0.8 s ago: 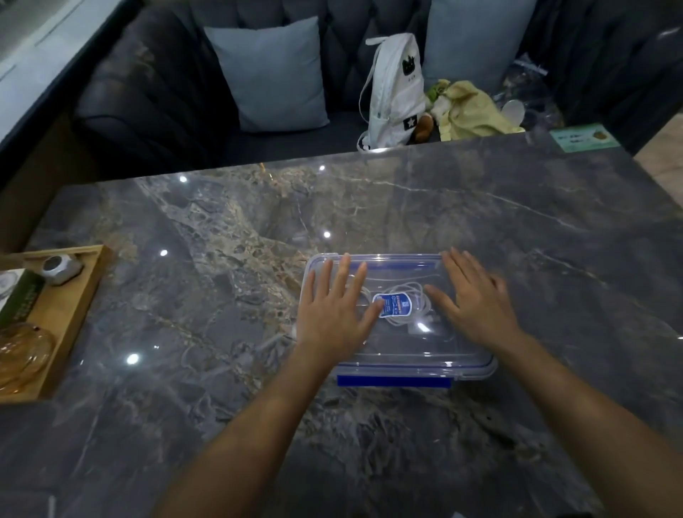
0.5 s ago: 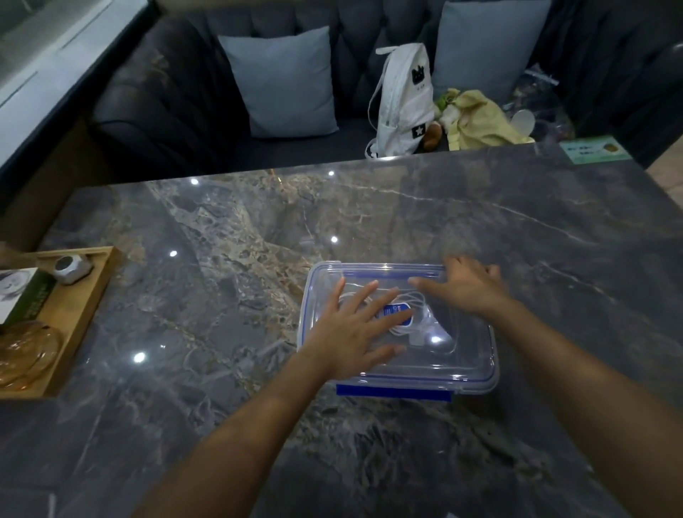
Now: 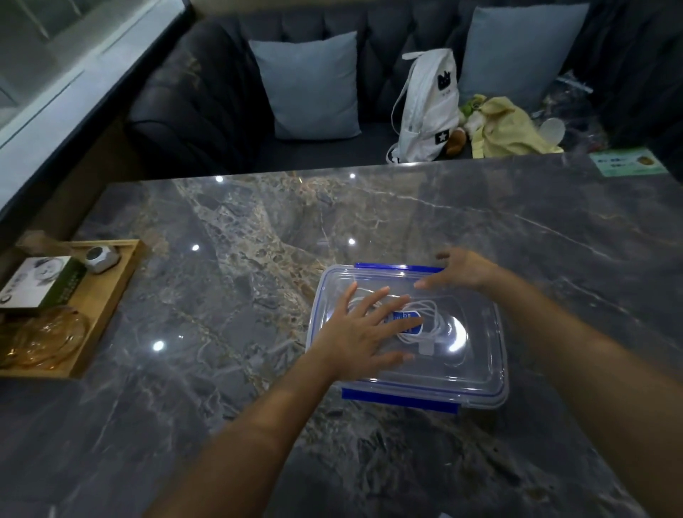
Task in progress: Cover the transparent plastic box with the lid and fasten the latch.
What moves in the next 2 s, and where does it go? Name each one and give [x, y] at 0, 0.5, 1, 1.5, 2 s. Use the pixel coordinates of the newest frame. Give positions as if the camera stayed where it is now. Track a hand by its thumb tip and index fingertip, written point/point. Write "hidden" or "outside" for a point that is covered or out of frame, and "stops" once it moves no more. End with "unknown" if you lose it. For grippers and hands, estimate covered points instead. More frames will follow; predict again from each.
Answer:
left hand: [407, 349]/[417, 313] [438, 390]/[427, 339] [415, 417]/[440, 354] [421, 411]/[427, 369] [425, 402]/[425, 367]

